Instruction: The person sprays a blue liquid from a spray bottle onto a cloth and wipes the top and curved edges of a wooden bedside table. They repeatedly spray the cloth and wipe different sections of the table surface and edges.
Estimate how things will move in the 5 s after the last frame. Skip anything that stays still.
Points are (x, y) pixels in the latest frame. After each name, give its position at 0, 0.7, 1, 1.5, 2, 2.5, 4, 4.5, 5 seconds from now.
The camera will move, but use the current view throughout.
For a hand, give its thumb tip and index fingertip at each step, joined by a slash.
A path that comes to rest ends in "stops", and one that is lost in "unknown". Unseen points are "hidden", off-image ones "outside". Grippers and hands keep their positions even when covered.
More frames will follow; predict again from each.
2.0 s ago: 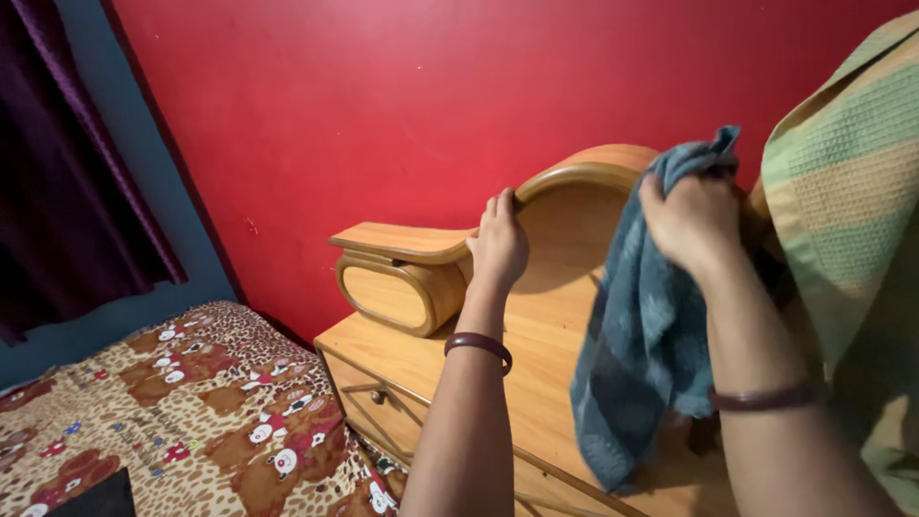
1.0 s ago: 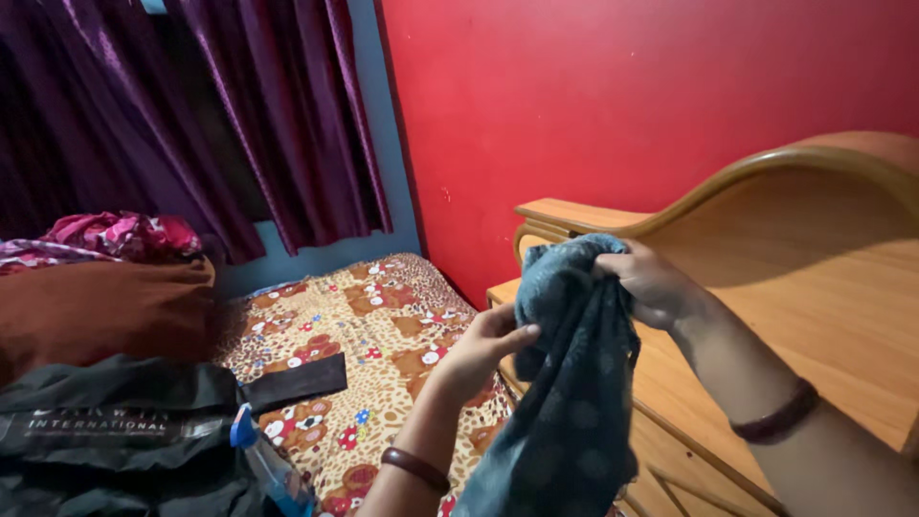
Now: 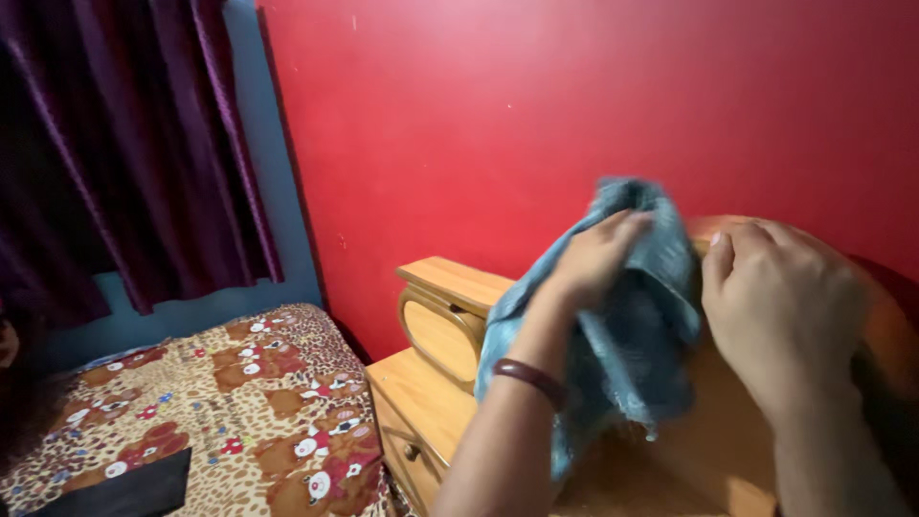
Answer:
blue patterned cloth: (620, 323) (530, 366) (566, 356) (513, 392) (497, 389) (487, 377) (439, 372) (307, 471) outside
left hand: (638, 221)/(633, 213) (537, 275)/(538, 277) (568, 251)/(580, 246) (518, 287)/(518, 281) (511, 288)/(512, 290) (506, 288)/(499, 284) (396, 314)/(415, 307) (213, 401)/(264, 394) outside
right hand: (724, 234)/(740, 248) (731, 233)/(750, 234) (714, 240)/(735, 238) (553, 276)/(571, 268) (570, 267)/(585, 272) (580, 269)/(591, 284) (571, 261)/(588, 282) (393, 401)/(410, 340) outside

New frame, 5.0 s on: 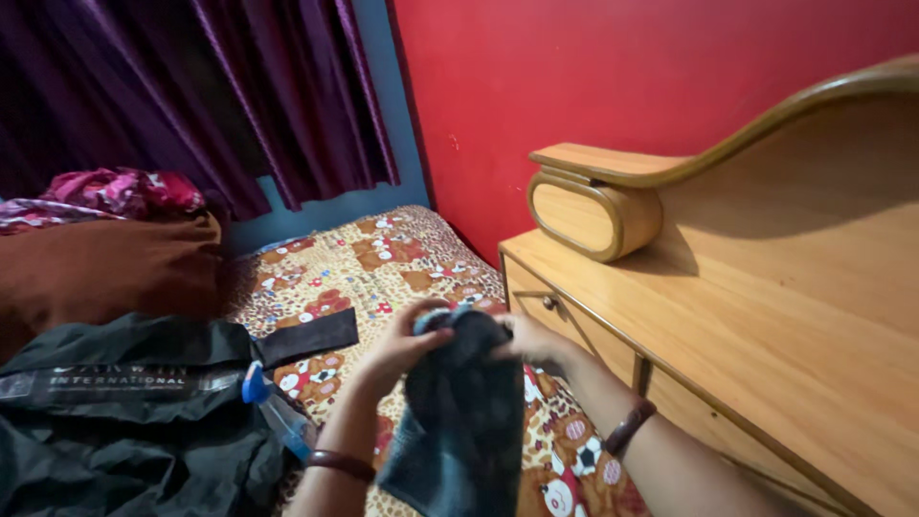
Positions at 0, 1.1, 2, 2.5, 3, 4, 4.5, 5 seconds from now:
blue patterned cloth: (462, 416) (564, 372) (639, 361) (642, 340) (624, 315) (620, 319) (617, 354) (614, 349)
left hand: (450, 336)/(452, 314) (519, 346)/(521, 345) (590, 287)/(570, 268) (575, 287)/(564, 267) (572, 286)/(564, 271) stops
right hand: (484, 361)/(471, 331) (643, 283)/(606, 273) (648, 280)/(654, 276) (677, 259)/(685, 240) (615, 215)/(616, 206) (632, 208)/(637, 199) (670, 247)/(648, 255) (655, 252)/(647, 258)

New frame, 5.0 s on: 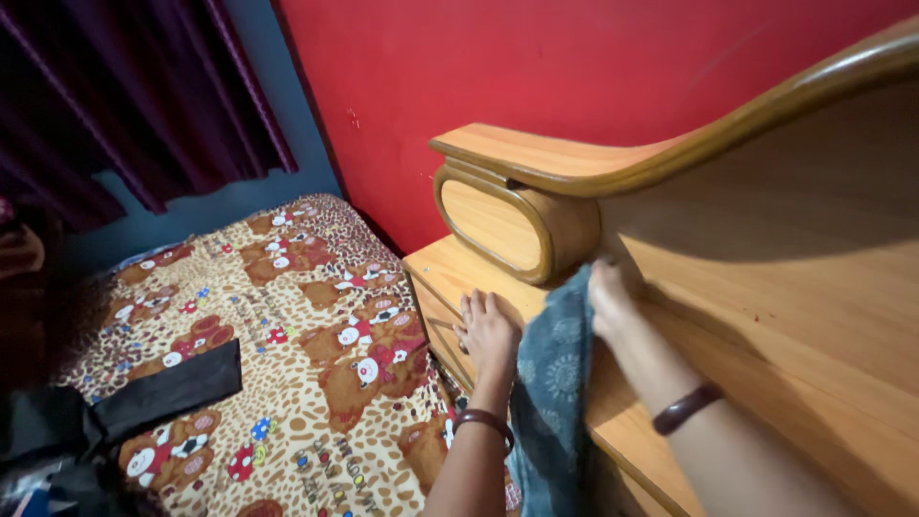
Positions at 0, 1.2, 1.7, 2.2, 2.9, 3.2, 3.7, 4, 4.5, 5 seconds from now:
blue patterned cloth: (553, 385) (574, 419) (657, 465) (677, 474) (690, 467) (683, 466) (683, 466) (678, 473) (607, 429) (645, 457)
left hand: (497, 316)/(490, 296) (514, 338)/(503, 311) (593, 360)/(575, 327) (582, 360)/(572, 328) (582, 362)/(570, 329) (580, 363)/(569, 330) (582, 361)/(572, 328) (581, 363)/(571, 332) (570, 365)/(567, 331) (573, 365)/(564, 332)
right hand: (594, 260)/(585, 267) (638, 337)/(643, 340) (664, 348)/(660, 342) (712, 353)/(699, 342) (718, 347)/(699, 328) (716, 337)/(694, 320) (716, 337)/(701, 326) (700, 342)/(690, 331) (584, 300)/(582, 291) (724, 351)/(760, 340)

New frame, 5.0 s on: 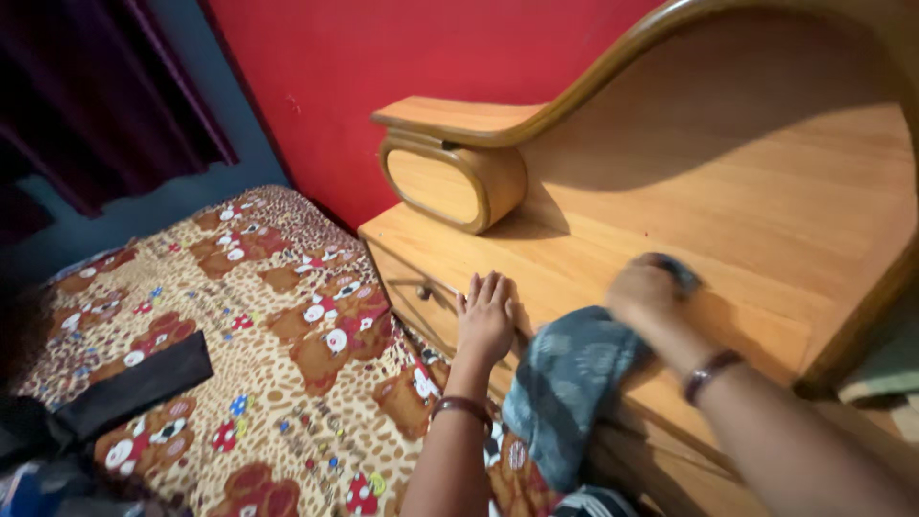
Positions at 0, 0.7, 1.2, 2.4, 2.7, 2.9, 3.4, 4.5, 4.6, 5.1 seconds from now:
blue patterned cloth: (574, 371) (541, 409) (635, 436) (440, 403) (421, 385) (402, 322) (427, 313) (426, 257) (415, 245) (403, 271)
left hand: (510, 301)/(502, 276) (435, 414)/(426, 382) (483, 413)/(480, 379) (390, 339)/(375, 353) (361, 281)/(359, 291) (442, 283)/(429, 262) (457, 245)/(448, 248) (454, 178)/(450, 178) (428, 164)/(430, 160) (455, 220)/(445, 229)
right hand: (627, 276)/(654, 265) (521, 315)/(533, 308) (691, 375)/(705, 371) (477, 242)/(466, 225) (533, 256)/(520, 245) (530, 248)/(521, 248) (521, 234)/(516, 241) stops

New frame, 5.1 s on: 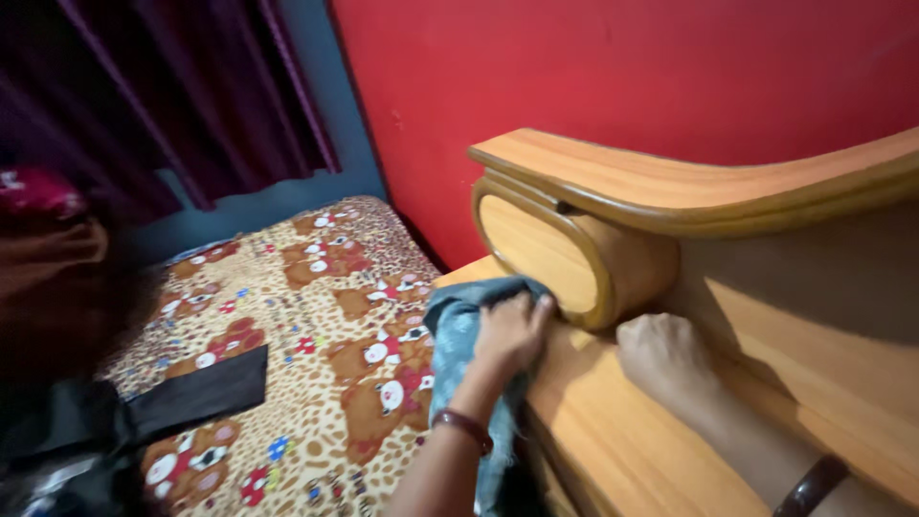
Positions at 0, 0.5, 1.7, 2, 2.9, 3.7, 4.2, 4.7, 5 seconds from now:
blue patterned cloth: (467, 352) (478, 369) (473, 424) (458, 401) (462, 415) (472, 443) (484, 464) outside outside
left hand: (546, 300)/(531, 302) (543, 331)/(536, 317) (501, 398)/(502, 371) (477, 338)/(471, 328) (484, 375)/(483, 369) (528, 445)/(526, 421) (565, 443)/(566, 445) outside outside
right hand: (632, 338)/(638, 346) (644, 338)/(646, 345) (538, 462)/(510, 396) (569, 472)/(527, 421) (572, 462)/(537, 434) (555, 445)/(517, 424) (538, 397)/(509, 369) (542, 395)/(515, 380) (539, 396)/(518, 383)

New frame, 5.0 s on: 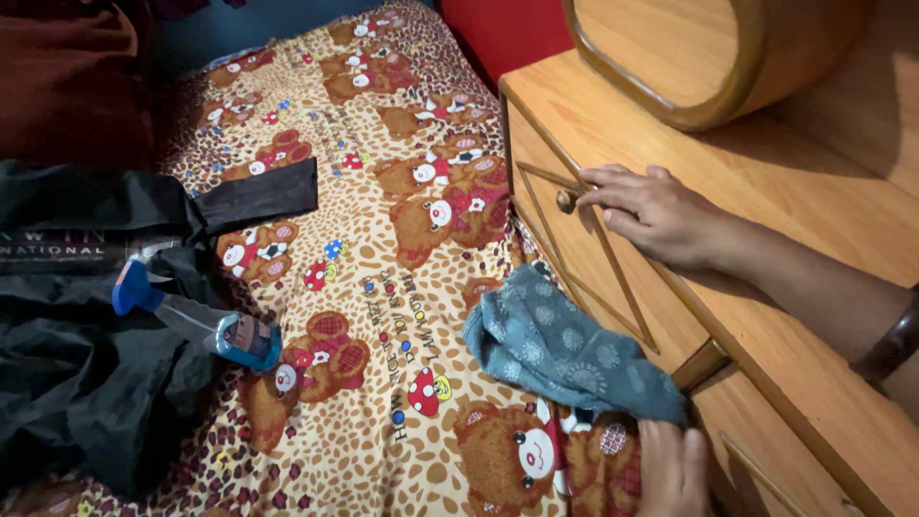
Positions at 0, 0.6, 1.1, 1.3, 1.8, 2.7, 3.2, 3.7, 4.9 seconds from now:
blue patterned cloth: (567, 352) (560, 353) (551, 340) (531, 323) (505, 288) (444, 480) outside (794, 512) (563, 367)
left hand: (629, 352)/(621, 346) (617, 354)/(624, 354) (630, 383)/(623, 376) (564, 296)/(575, 288) (538, 236)/(559, 234) (436, 391)/(459, 383) (488, 448)/(481, 412) outside (510, 480)/(497, 437)
right hand: (607, 219)/(584, 207) (604, 223)/(583, 215) (606, 223)/(585, 217) (608, 226)/(588, 221) (604, 228)/(582, 222) (470, 436)/(453, 340) outside/(755, 502) (782, 436)/(795, 424) (656, 383)/(656, 288)

